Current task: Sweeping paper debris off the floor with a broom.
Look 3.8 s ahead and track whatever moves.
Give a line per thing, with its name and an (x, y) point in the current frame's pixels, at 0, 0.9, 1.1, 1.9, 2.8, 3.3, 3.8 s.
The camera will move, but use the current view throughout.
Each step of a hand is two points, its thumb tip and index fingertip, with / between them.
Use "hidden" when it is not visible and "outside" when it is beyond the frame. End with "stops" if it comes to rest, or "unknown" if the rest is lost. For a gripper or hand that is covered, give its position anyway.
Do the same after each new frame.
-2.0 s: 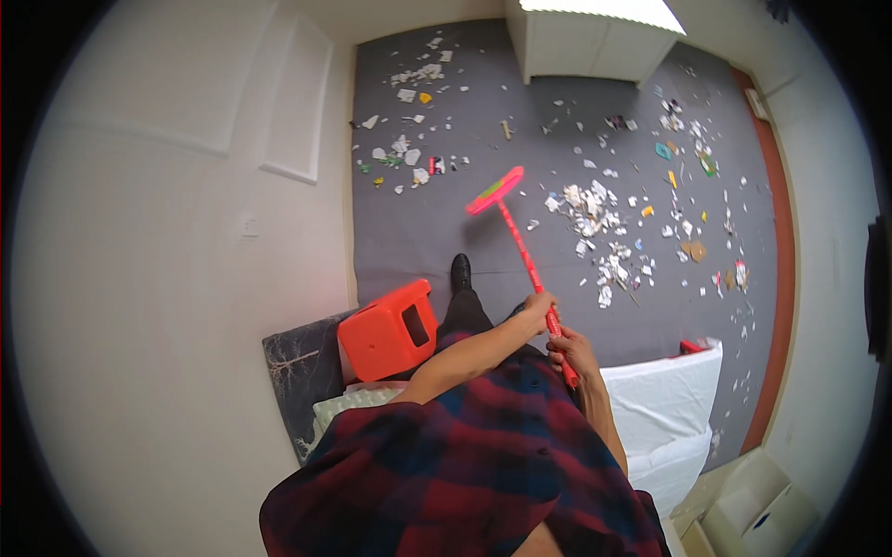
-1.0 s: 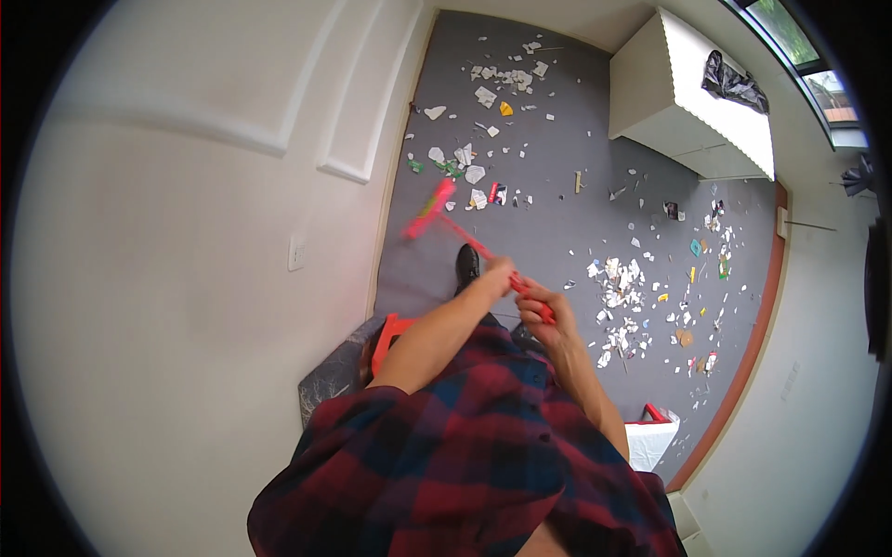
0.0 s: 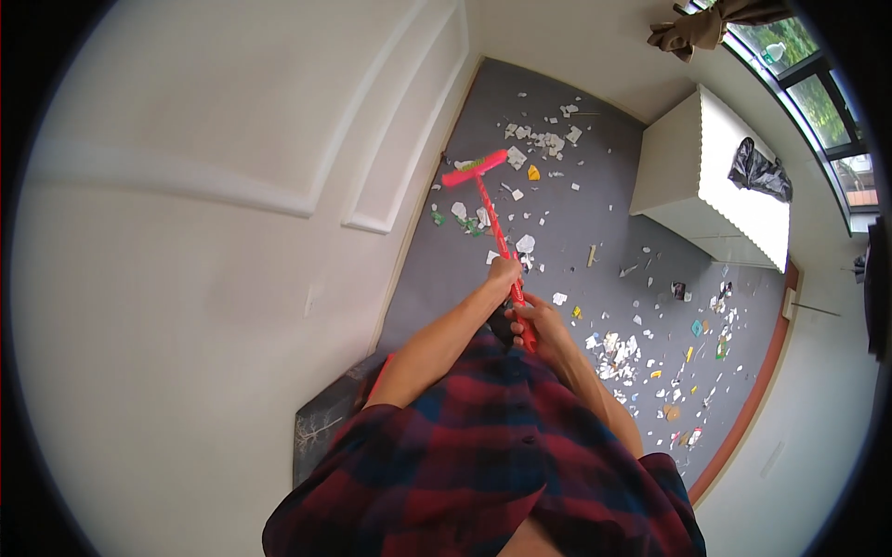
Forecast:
red broom with pink head: (498, 231) (501, 217) (484, 207) (455, 237) (492, 241) (558, 294) (482, 286)
paper scraps: (482, 223) (454, 191) (448, 192) (448, 192) (448, 192) (554, 247) (560, 263)
left hand: (519, 265)/(517, 266) (522, 255)/(524, 266) (520, 238)/(527, 252) (501, 283)/(503, 285) (507, 285)/(504, 281) (548, 348)/(546, 349) (490, 318)/(490, 314)
right hand: (519, 304)/(514, 294) (540, 284)/(537, 286) (511, 261)/(508, 257) (492, 293)/(486, 292) (502, 302)/(502, 288) (520, 377)/(531, 361) (505, 355)/(505, 339)

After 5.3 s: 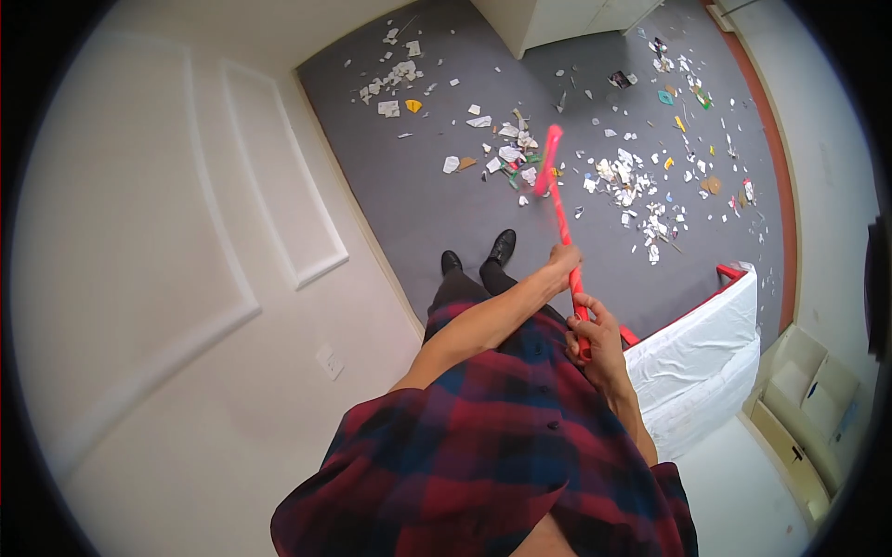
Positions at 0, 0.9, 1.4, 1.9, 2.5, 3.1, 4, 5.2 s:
red broom with pink head: (563, 230) (559, 210) (460, 253) (548, 219) (477, 255) (569, 183) (341, 87) outside
paper scraps: (519, 156) (528, 141) (538, 145) (526, 150) (548, 144) (528, 137) (520, 138) (520, 138)
left hand: (576, 255)/(574, 255) (576, 237)/(574, 237) (509, 259)/(507, 262) (573, 246)/(569, 248) (524, 258)/(525, 256) (590, 221)/(588, 222) (391, 111)/(389, 112) (397, 15)/(394, 15)
right hand: (576, 323)/(575, 300) (574, 298)/(576, 276) (547, 294)/(533, 282) (571, 314)/(567, 295) (553, 288)/(540, 276) (607, 296)/(607, 276) (386, 116)/(388, 113) outside

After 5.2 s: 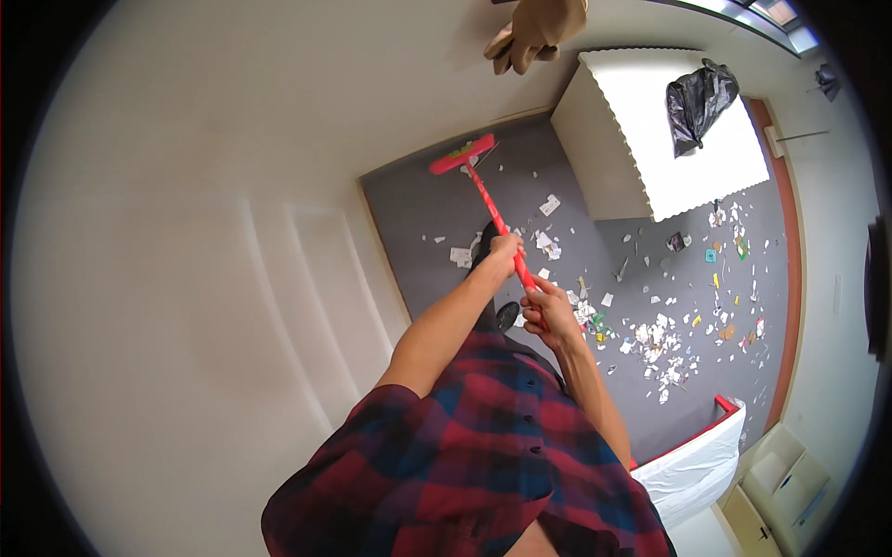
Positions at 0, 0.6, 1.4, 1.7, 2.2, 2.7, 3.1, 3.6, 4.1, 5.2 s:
red broom with pink head: (495, 214) (507, 183) (482, 166) (462, 168) (502, 163) (562, 208) (528, 189) (567, 215) (596, 280) (487, 241)
paper scraps: (581, 305) (581, 305) (581, 305) (581, 305) (581, 305) (581, 305) (581, 305) (581, 305) (585, 300) (604, 308)
left hand: (520, 240)/(518, 239) (538, 231)/(536, 229) (514, 216)/(512, 213) (493, 209)/(491, 206) (522, 211)/(525, 212) (565, 270)/(568, 269) (535, 241)/(537, 238) (566, 271)/(568, 273) (585, 323)/(586, 325) (502, 263)/(498, 263)
right hand: (530, 289)/(526, 275) (548, 248)/(542, 240) (529, 231)/(521, 225) (509, 221)/(503, 215) (540, 232)/(534, 223) (572, 291)/(571, 278) (552, 260)/(548, 251) (581, 298)/(577, 286) (597, 356)/(594, 343) (516, 307)/(515, 309)

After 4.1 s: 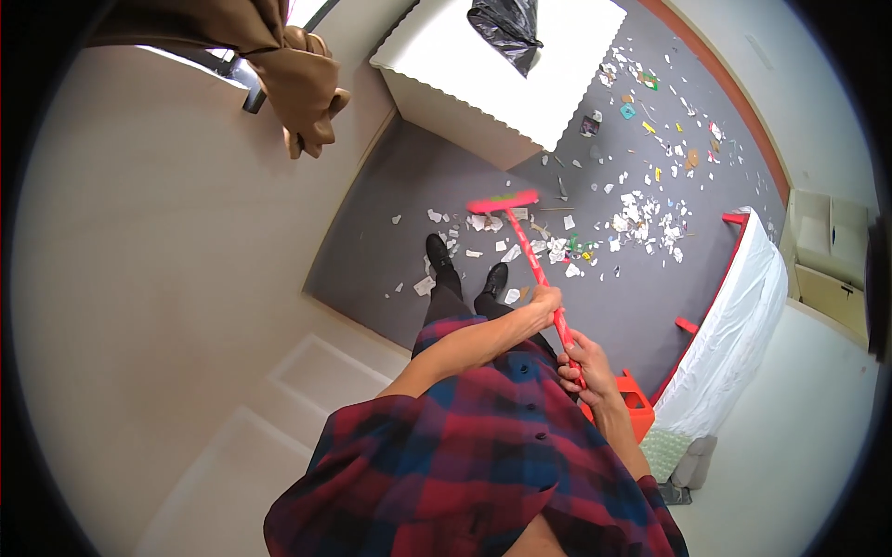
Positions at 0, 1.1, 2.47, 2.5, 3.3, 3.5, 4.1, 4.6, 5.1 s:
red broom with pink head: (532, 260) (423, 300) (465, 309) (468, 309) (489, 312) (464, 288) (474, 291) (514, 307) (409, 342)
paper scraps: (549, 246) (553, 286) (505, 297) (506, 296) (522, 291) (529, 284) (529, 284) (513, 300) (472, 329)
left hand: (554, 291)/(556, 292) (452, 294)/(449, 297) (480, 322)/(479, 323) (496, 328)/(495, 329) (520, 339)/(519, 340) (501, 308)/(502, 307) (507, 305)/(506, 304) (534, 331)/(531, 329) (452, 346)/(449, 349)
right hand: (568, 344)/(562, 329) (480, 341)/(481, 342) (470, 384)/(466, 370) (479, 390)/(476, 373) (518, 396)/(513, 378) (511, 358)/(504, 346) (514, 360)/(508, 347) (516, 374)/(514, 369) (460, 411)/(457, 390)

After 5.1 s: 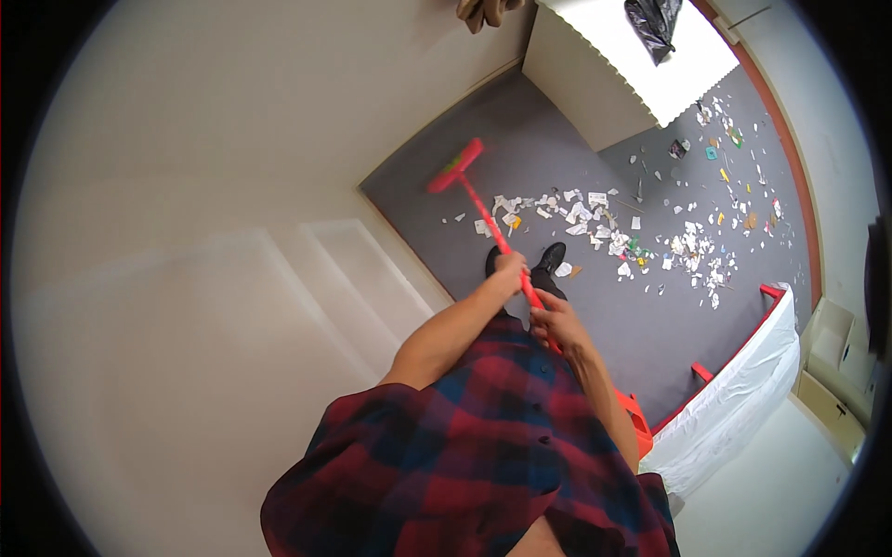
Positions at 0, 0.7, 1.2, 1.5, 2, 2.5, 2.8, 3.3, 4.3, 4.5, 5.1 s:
red broom with pink head: (492, 227) (522, 254) (505, 275) (542, 283) (589, 291) (591, 290) (570, 299) (658, 280) (664, 225) (643, 220) (675, 224)
paper scraps: (581, 217) (580, 229) (600, 240) (610, 243) (623, 253) (654, 267) (654, 267) (645, 243) (643, 219) stops
left hand: (523, 261)/(521, 260) (549, 290)/(547, 291) (527, 289)/(523, 290) (566, 311)/(562, 312) (601, 315)/(600, 312) (597, 311)/(597, 309) (593, 312)/(591, 310) (658, 314)/(654, 310) (665, 266)/(664, 264) (651, 254)/(650, 252) (676, 254)/(677, 253)
right hand: (536, 308)/(533, 289) (552, 351)/(550, 326) (543, 336)/(537, 323) (577, 377)/(575, 348) (616, 362)/(611, 348) (625, 369)/(618, 347) (610, 348)/(601, 332) (665, 358)/(665, 337) (703, 306)/(696, 289) (698, 280)/(686, 268) (721, 293)/(711, 275)

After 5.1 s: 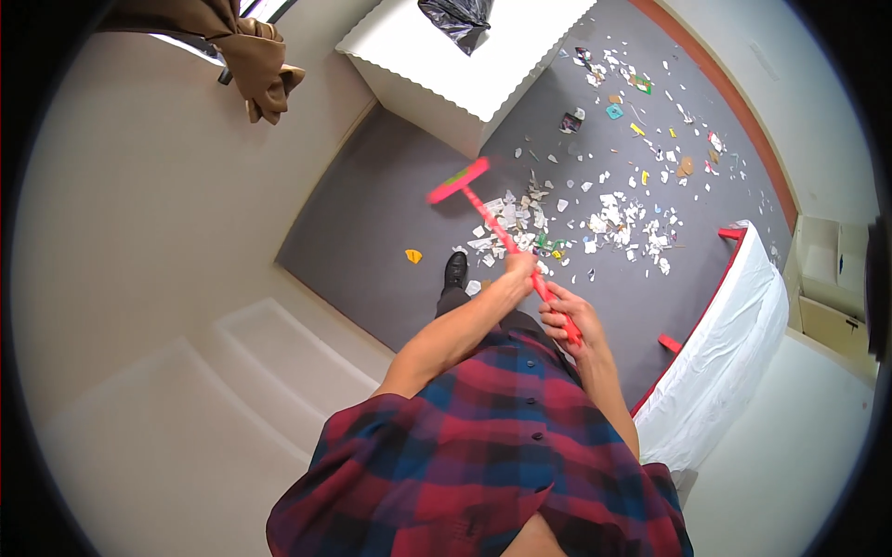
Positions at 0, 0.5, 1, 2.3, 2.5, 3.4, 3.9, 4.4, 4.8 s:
red broom with pink head: (500, 233) (546, 239) (424, 246) (336, 282) (420, 266) (339, 301) (487, 315) (478, 330) (555, 318)
paper scraps: (516, 226) (513, 229) (513, 224) (513, 224) (513, 224) (513, 224) (513, 224) (513, 224) (525, 241)
left hand: (533, 257)/(533, 256) (567, 269)/(564, 269) (466, 257)/(466, 257) (375, 283)/(369, 284) (468, 281)/(462, 283) (375, 300)/(377, 300) (532, 311)/(531, 315) (511, 318)/(508, 317) (586, 318)/(583, 317)
right hand: (555, 303)/(546, 282) (565, 308)/(563, 290) (477, 299)/(468, 285) (362, 310)/(357, 304) (432, 327)/(431, 316) (370, 328)/(366, 316) (556, 366)/(546, 349) (552, 362)/(538, 348) (602, 385)/(594, 365)

